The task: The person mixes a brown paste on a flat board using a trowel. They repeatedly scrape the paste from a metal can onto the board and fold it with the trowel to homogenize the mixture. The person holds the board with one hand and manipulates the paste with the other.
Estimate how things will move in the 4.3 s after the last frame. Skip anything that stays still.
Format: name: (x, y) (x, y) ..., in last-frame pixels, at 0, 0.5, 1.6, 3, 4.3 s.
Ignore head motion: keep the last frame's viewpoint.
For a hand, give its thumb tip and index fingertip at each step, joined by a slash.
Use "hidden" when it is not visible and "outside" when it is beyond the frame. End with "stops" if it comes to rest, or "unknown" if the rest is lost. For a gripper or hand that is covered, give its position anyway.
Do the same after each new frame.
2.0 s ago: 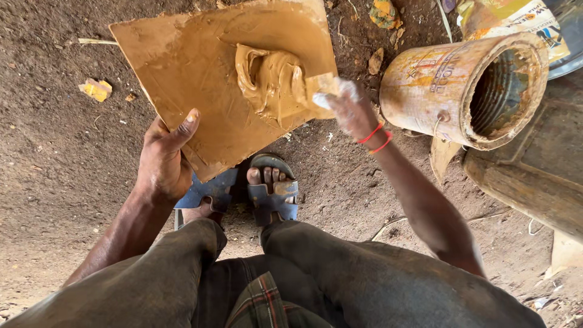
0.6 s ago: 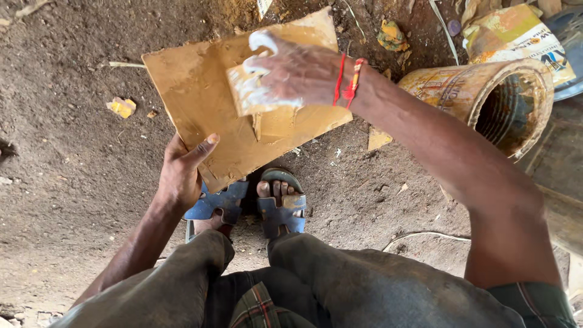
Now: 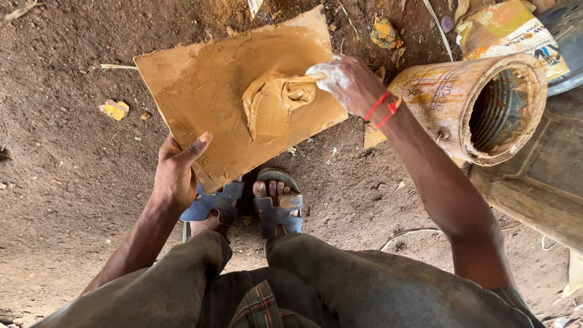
small flat metal scraper trowel: (310, 79) (304, 111) (225, 75) (288, 114) (281, 54)
left hand: (204, 136)/(205, 121) (213, 139)/(214, 124) (212, 140)/(209, 122) (220, 143)/(216, 123) (214, 137)/(214, 119)
right hand: (322, 80)/(313, 70) (308, 109)/(308, 109) (254, 71)/(229, 85) (290, 111)/(290, 102) (291, 56)/(277, 56)

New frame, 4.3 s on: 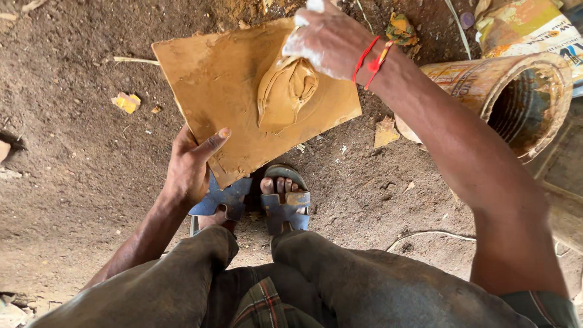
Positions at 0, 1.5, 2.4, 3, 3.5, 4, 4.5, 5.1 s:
flat rectangular mixing board: (255, 95) (256, 87) (254, 86) (255, 91) (275, 91) (275, 94) (281, 93) (275, 91)
small flat metal scraper trowel: (293, 50) (328, 103) (318, 70) (313, 104) (333, 141) (318, 153) (333, 173) (323, 149)
left hand: (224, 133)/(224, 114) (217, 129)/(216, 116) (215, 136)/(214, 118) (211, 127)/(213, 113) (213, 128)/(227, 125) (229, 122)/(235, 117) (219, 118)/(234, 117) (228, 118)/(236, 113)
right hand: (304, 52)/(289, 52) (350, 117)/(339, 105) (334, 70)/(315, 69) (323, 113)/(320, 103) (337, 154)/(334, 152) (322, 171)/(317, 161) (357, 198)/(367, 174) (345, 163)/(335, 153)

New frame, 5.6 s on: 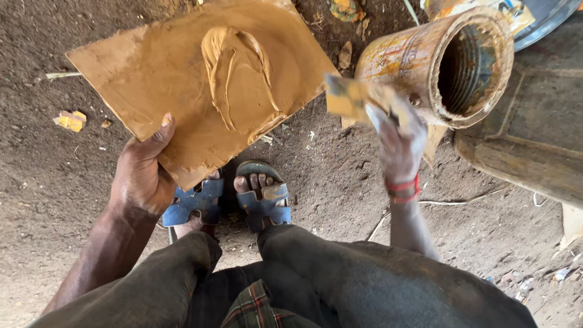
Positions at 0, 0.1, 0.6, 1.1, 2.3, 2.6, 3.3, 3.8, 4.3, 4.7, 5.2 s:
flat rectangular mixing board: (205, 84) (202, 83) (205, 87) (213, 85) (213, 83) (219, 88) (196, 77) (206, 79) (209, 80) (208, 77) (205, 84)
small flat metal scraper trowel: (355, 97) (332, 86) (299, 110) (281, 120) (299, 146) (316, 130) (335, 90) (292, 102) (256, 124) (263, 78) (254, 27)
left hand: (166, 119)/(176, 106) (169, 121)/(176, 107) (189, 130)/(198, 118) (204, 136)/(210, 126) (184, 128)/(191, 113) (183, 125)/(193, 113) (186, 122)/(195, 114) (199, 131)/(205, 115) (199, 130)/(211, 120) (187, 127)/(202, 119) (179, 136)/(187, 132)
right hand: (371, 108)/(368, 95) (350, 95)/(346, 81) (315, 118)/(299, 116) (277, 127)/(272, 121) (319, 154)/(313, 148) (329, 148)/(328, 139) (351, 108)/(345, 94) (311, 107)/(293, 106) (274, 133)/(255, 127) (272, 105)/(263, 91) (279, 31)/(257, 23)

